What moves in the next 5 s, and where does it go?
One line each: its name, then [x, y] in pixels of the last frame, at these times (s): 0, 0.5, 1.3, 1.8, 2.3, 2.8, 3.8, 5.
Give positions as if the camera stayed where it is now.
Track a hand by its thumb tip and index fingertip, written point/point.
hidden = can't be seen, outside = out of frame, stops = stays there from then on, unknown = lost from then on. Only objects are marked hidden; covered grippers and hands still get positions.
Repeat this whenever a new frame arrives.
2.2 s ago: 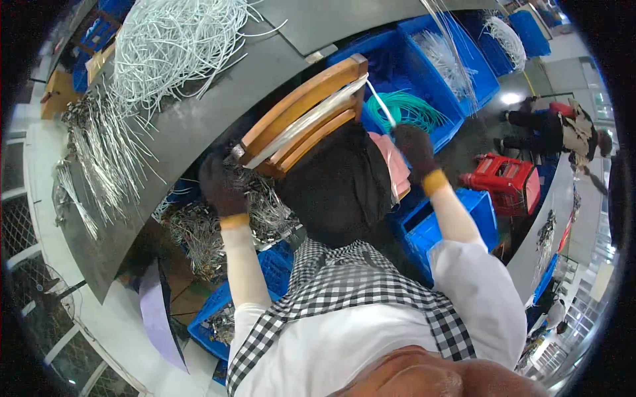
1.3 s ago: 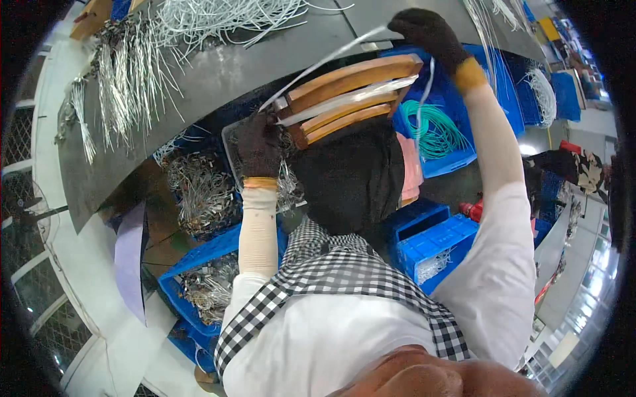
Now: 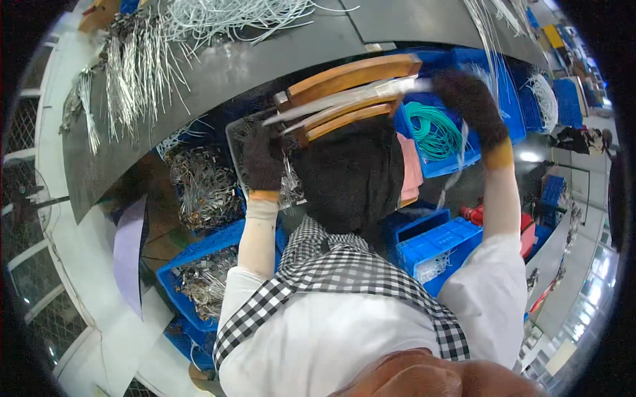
white plastic twine: [350, 97] [368, 97] [362, 91] [362, 94] [355, 95] [355, 93] [364, 92] [366, 100]
left hand: [276, 135]/[276, 127] [301, 106]/[303, 95] [315, 175]/[318, 163] [295, 106]/[290, 93] [368, 155]/[376, 136] [288, 155]/[286, 142] [389, 182]/[402, 164] [306, 91]/[312, 82]
right hand: [439, 89]/[435, 84] [440, 77]/[436, 72] [463, 193]/[460, 188] [418, 32]/[410, 26] [394, 196]/[396, 188] [452, 140]/[448, 136] [394, 207]/[393, 198] [438, 44]/[430, 35]

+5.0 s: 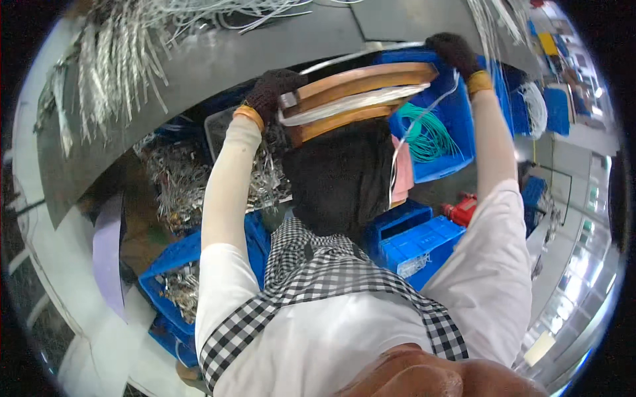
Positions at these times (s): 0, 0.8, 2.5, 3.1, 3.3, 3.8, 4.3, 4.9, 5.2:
white plastic twine: [356, 102] [350, 96] [342, 101] [348, 101] [342, 100] [348, 98] [327, 106] [354, 98] [349, 94]
left hand: [294, 90]/[301, 81] [355, 196]/[366, 187] [286, 156]/[288, 145] [260, 116]/[259, 101] [260, 109]/[265, 95] [371, 176]/[382, 161] [260, 136]/[259, 126] [282, 94]/[284, 80] [353, 179]/[360, 161]
right hand: [434, 49]/[426, 40] [378, 231]/[374, 222] [423, 126]/[416, 117] [403, 35]/[400, 32] [430, 85]/[423, 75] [360, 217]/[359, 206] [395, 91]/[386, 81] [435, 110]/[434, 105] [362, 215]/[362, 212]

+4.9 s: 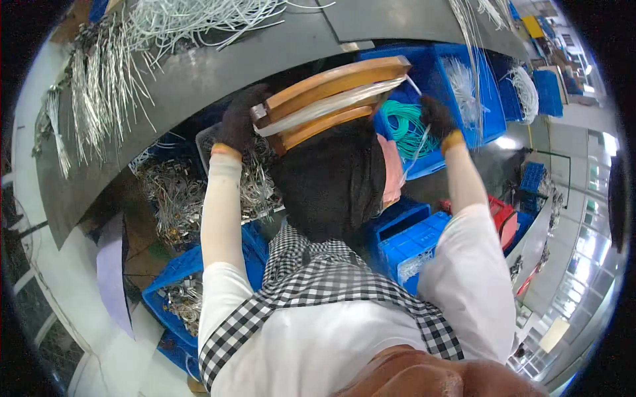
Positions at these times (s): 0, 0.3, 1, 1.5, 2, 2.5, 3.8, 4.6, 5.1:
left hand: [260, 108]/[261, 94] [336, 186]/[341, 167] [250, 115]/[252, 107] [281, 159]/[279, 145] [283, 180]/[287, 167] [262, 98]/[267, 89] [257, 117]/[260, 106] [293, 189]/[296, 178] [260, 110]/[266, 99]
right hand: [420, 107]/[418, 101] [352, 220]/[352, 216] [359, 21]/[354, 17] [389, 167]/[388, 160] [385, 201]/[380, 191] [390, 43]/[383, 37] [391, 35]/[386, 29] [399, 199]/[392, 193] [407, 54]/[400, 48]

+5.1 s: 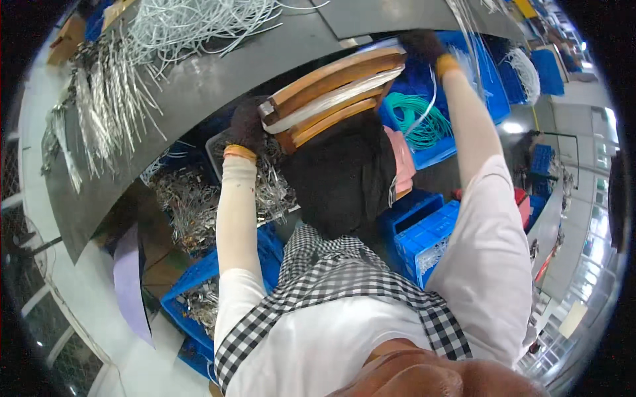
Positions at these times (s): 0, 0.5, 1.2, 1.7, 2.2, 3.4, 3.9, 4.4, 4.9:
left hand: [265, 113]/[270, 102] [357, 192]/[365, 182] [266, 102]/[266, 93] [333, 187]/[344, 171] [261, 167]/[260, 155] [248, 126]/[246, 114] [305, 178]/[311, 167] [250, 136]/[247, 125] [256, 149]/[255, 139]
right hand: [405, 45]/[398, 40] [366, 226]/[360, 220] [406, 27]/[397, 19] [365, 201]/[366, 193] [400, 119]/[387, 109] [412, 148]/[409, 140] [411, 186]/[405, 180] [353, 2]/[352, 5] [404, 171]/[400, 164]

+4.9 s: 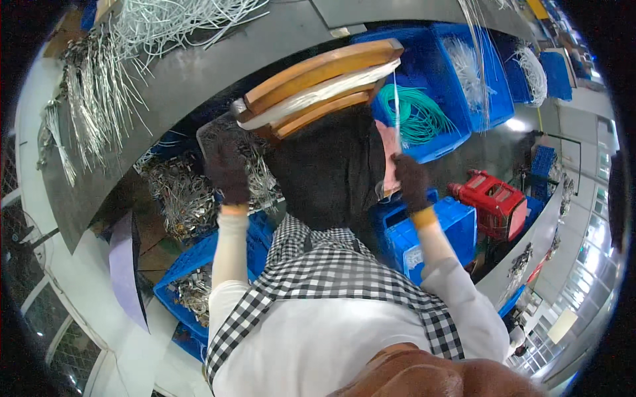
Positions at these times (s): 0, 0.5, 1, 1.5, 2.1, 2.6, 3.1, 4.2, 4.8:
white plastic twine: [323, 92] [311, 92] [326, 87] [319, 88] [327, 86] [326, 86] [309, 95] [314, 91] [329, 84]
left hand: [242, 140]/[242, 130] [259, 165]/[258, 154] [239, 106]/[241, 95] [338, 189]/[347, 174] [252, 83]/[256, 74] [293, 154]/[295, 138] [235, 141]/[234, 128] [280, 175]/[277, 164] [251, 102]/[252, 93]
right hand: [397, 165]/[392, 157] [402, 134]/[396, 125] [427, 63]/[419, 54] [347, 217]/[343, 206] [410, 11]/[400, 4] [353, 185]/[352, 177] [399, 66]/[387, 57] [400, 151]/[393, 146] [424, 80]/[419, 75]

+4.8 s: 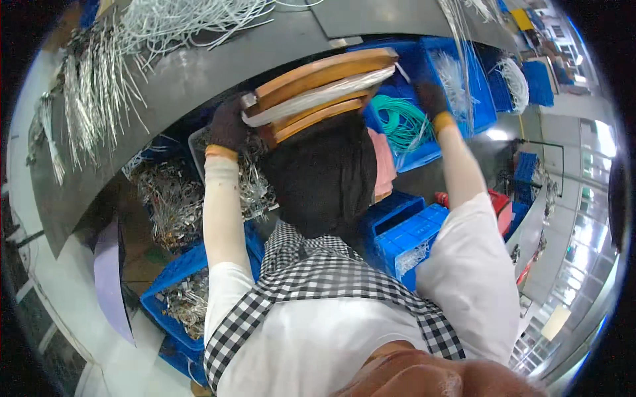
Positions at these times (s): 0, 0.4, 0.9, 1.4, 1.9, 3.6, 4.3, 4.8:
left hand: [248, 109]/[249, 100] [336, 204]/[347, 194] [230, 112]/[230, 100] [256, 132]/[255, 120] [295, 190]/[303, 176] [235, 126]/[237, 115] [231, 118]/[232, 111] [315, 190]/[322, 178]
right hand: [413, 92]/[408, 87] [335, 229]/[336, 225] [357, 11]/[355, 11] [377, 156]/[375, 150] [376, 203]/[367, 196] [340, 25]/[338, 20] [400, 102]/[394, 94] [380, 211]/[376, 205]

